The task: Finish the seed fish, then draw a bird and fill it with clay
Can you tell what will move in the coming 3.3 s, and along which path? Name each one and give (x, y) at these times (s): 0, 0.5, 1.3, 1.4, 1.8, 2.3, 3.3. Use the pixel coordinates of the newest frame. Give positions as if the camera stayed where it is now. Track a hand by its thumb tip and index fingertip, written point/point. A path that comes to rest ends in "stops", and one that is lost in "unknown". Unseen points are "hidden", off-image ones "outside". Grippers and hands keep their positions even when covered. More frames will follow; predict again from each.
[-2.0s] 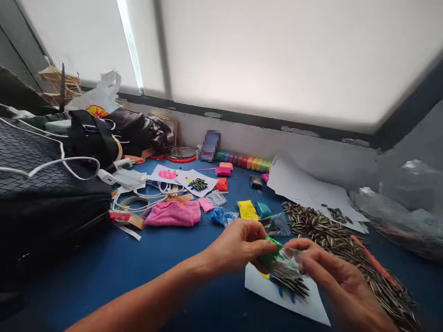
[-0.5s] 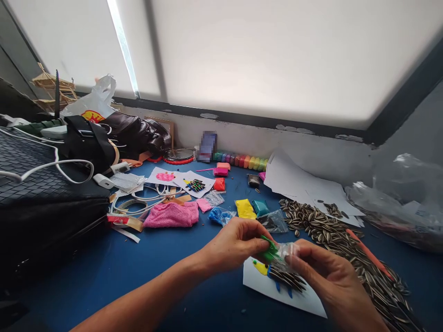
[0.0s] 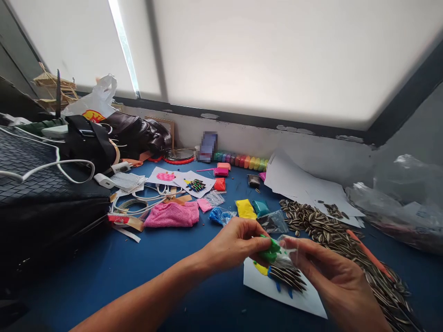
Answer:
clear plastic bag of green clay: (278, 252) (277, 254) (276, 255) (276, 254) (276, 256) (274, 256) (249, 279)
left hand: (287, 242)/(272, 247) (278, 257)/(273, 247) (286, 253)/(271, 249) (280, 255)/(272, 246) (288, 260)/(273, 249) (291, 247)/(276, 248) (290, 260)/(291, 266)
right hand: (287, 250)/(280, 240) (283, 254)/(282, 258) (281, 259)/(277, 254) (282, 259)/(278, 255) (278, 263)/(275, 256) (288, 259)/(282, 256) (285, 262)/(284, 257)

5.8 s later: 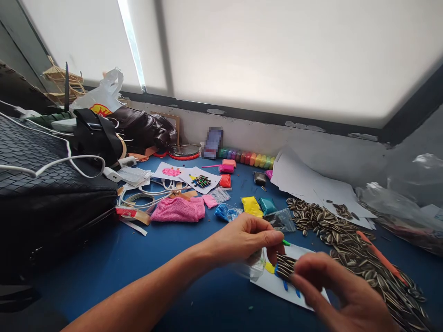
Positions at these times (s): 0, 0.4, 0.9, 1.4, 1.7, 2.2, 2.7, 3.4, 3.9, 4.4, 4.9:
clear plastic bag of green clay: (253, 264) (256, 283) (260, 290) (246, 259) (241, 240) (243, 243) (247, 249) (246, 254) (247, 255) (247, 258) (249, 259)
small green clay bit: (286, 243) (290, 254) (295, 267) hidden hidden hidden hidden hidden hidden hidden (289, 257)
left hand: (293, 236)/(282, 257) (305, 259)/(289, 276) (299, 271)/(293, 278) (275, 239)/(287, 239) (259, 221)/(265, 223) (261, 223)/(269, 229) (279, 217)/(271, 225) (283, 229)/(279, 233) (282, 229)/(279, 235) (285, 233)/(275, 234) (283, 237)/(276, 237)
right hand: (294, 270)/(294, 269) (293, 271)/(288, 260) (299, 271)/(301, 281) (313, 262)/(314, 284) (307, 254)/(309, 266) (296, 254)/(298, 274) (304, 251)/(310, 267) (302, 247)/(310, 269) (297, 251)/(298, 261) (294, 253)/(294, 261) (291, 257)/(287, 263)

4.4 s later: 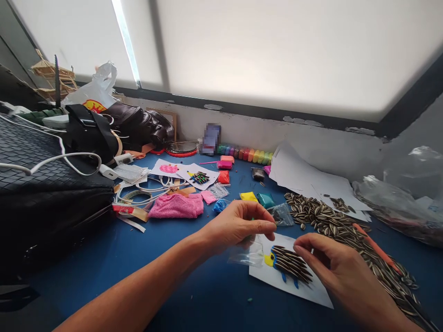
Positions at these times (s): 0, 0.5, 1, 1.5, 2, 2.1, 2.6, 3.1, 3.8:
clear plastic bag of green clay: (246, 251) (248, 252) (249, 255) (249, 259) (255, 273) (256, 273) (257, 278) (249, 263) (244, 242)
small green clay bit: hidden hidden hidden (278, 238) (283, 246) (284, 248) (289, 258) (310, 260) hidden
left hand: (284, 226)/(274, 227) (282, 229)/(275, 230) (284, 229)/(277, 231) (286, 233)/(285, 234) (301, 252)/(283, 253) (301, 252)/(283, 254) (302, 256)/(289, 263) (280, 236)/(283, 235) (279, 218)/(277, 222)
right hand: (293, 246)/(292, 253) (290, 250)/(286, 256) (287, 250)/(281, 253) (292, 247)/(287, 246) (288, 260)/(283, 254) (289, 260)/(284, 255) (292, 260)/(287, 260) (308, 254)/(301, 263) (307, 245)/(315, 267)

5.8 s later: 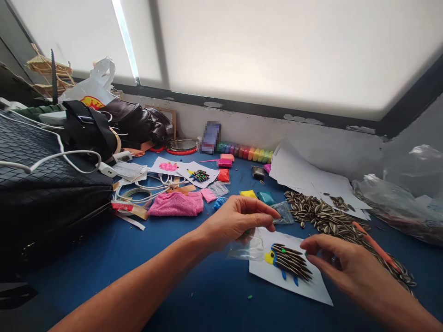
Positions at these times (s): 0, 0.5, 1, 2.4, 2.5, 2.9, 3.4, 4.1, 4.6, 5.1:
clear plastic bag of green clay: (246, 245) (249, 248) (249, 250) (259, 286) (259, 288) (254, 276) (250, 259) stops
small green clay bit: hidden hidden hidden hidden hidden hidden hidden (298, 271) (298, 269) (293, 263)
left hand: (281, 218)/(279, 219) (286, 218)/(274, 224) (286, 219)/(275, 225) (310, 259)/(294, 274) (311, 256)/(300, 279) (293, 231)/(298, 257) (281, 217)/(288, 239) stops
right hand: (304, 253)/(301, 259) (299, 252)/(293, 257) (297, 251)/(295, 260) (287, 259)/(295, 265) (289, 257)/(301, 265) (301, 256)/(295, 252) (291, 260)/(290, 269) (300, 264)/(302, 273) (300, 267)/(304, 276) (291, 261)/(297, 271)

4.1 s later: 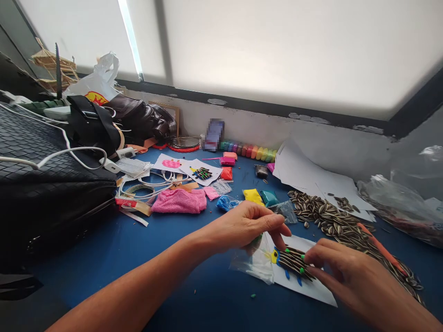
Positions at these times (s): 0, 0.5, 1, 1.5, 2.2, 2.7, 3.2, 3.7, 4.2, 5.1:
clear plastic bag of green clay: (255, 258) (254, 258) (254, 258) (254, 258) (255, 259) (255, 259) (254, 260) (251, 268) (258, 286) (260, 295)
small green clay bit: (302, 271) (302, 269) (297, 263) (296, 263) hidden hidden hidden hidden (301, 256) (302, 264)
left hand: (289, 216)/(294, 241) (290, 216)/(292, 240) (289, 216)/(294, 239) (289, 217)/(296, 240) (289, 218)/(295, 240) (288, 218)/(295, 240) (289, 219)/(295, 241) (295, 239)/(292, 251) (318, 264)/(306, 276) (316, 254)/(321, 291)
right hand: (304, 265)/(307, 273) (304, 268)/(308, 277) (296, 262)/(301, 271) (297, 260)/(295, 268) (295, 261)/(300, 273) (297, 258)/(296, 267) (301, 259)/(295, 265) (300, 254)/(295, 253) (301, 256)/(300, 247) (291, 258)/(295, 236)

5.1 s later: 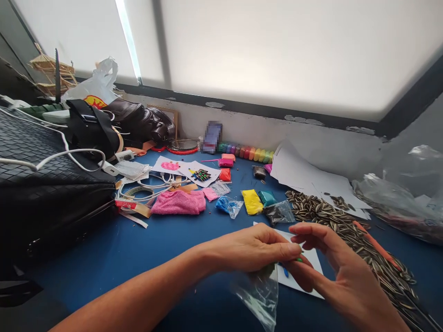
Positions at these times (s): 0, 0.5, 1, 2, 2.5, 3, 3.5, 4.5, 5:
clear plastic bag of green clay: (259, 290) (259, 286) (248, 267) (245, 273) (242, 273) (244, 278) (277, 268) (253, 286) (253, 294)
small green clay bit: (299, 260) (302, 255) hidden hidden hidden (293, 261) (293, 262) (294, 265) (288, 261)
left hand: (312, 249)/(317, 285) (311, 240)/(320, 279) (292, 238)/(292, 249) (289, 250)/(286, 262) (286, 252)/(281, 262) (289, 258)/(286, 269) (296, 246)/(296, 240) (291, 264)/(285, 269) (289, 271)/(287, 275)
right hand: (289, 255)/(292, 234) (300, 256)/(303, 252) (296, 260)/(294, 268) (299, 262)/(302, 273) (298, 263)/(297, 273) (296, 257)/(300, 273) (306, 251)/(303, 263) (303, 261)/(300, 269) (297, 264)/(296, 271)

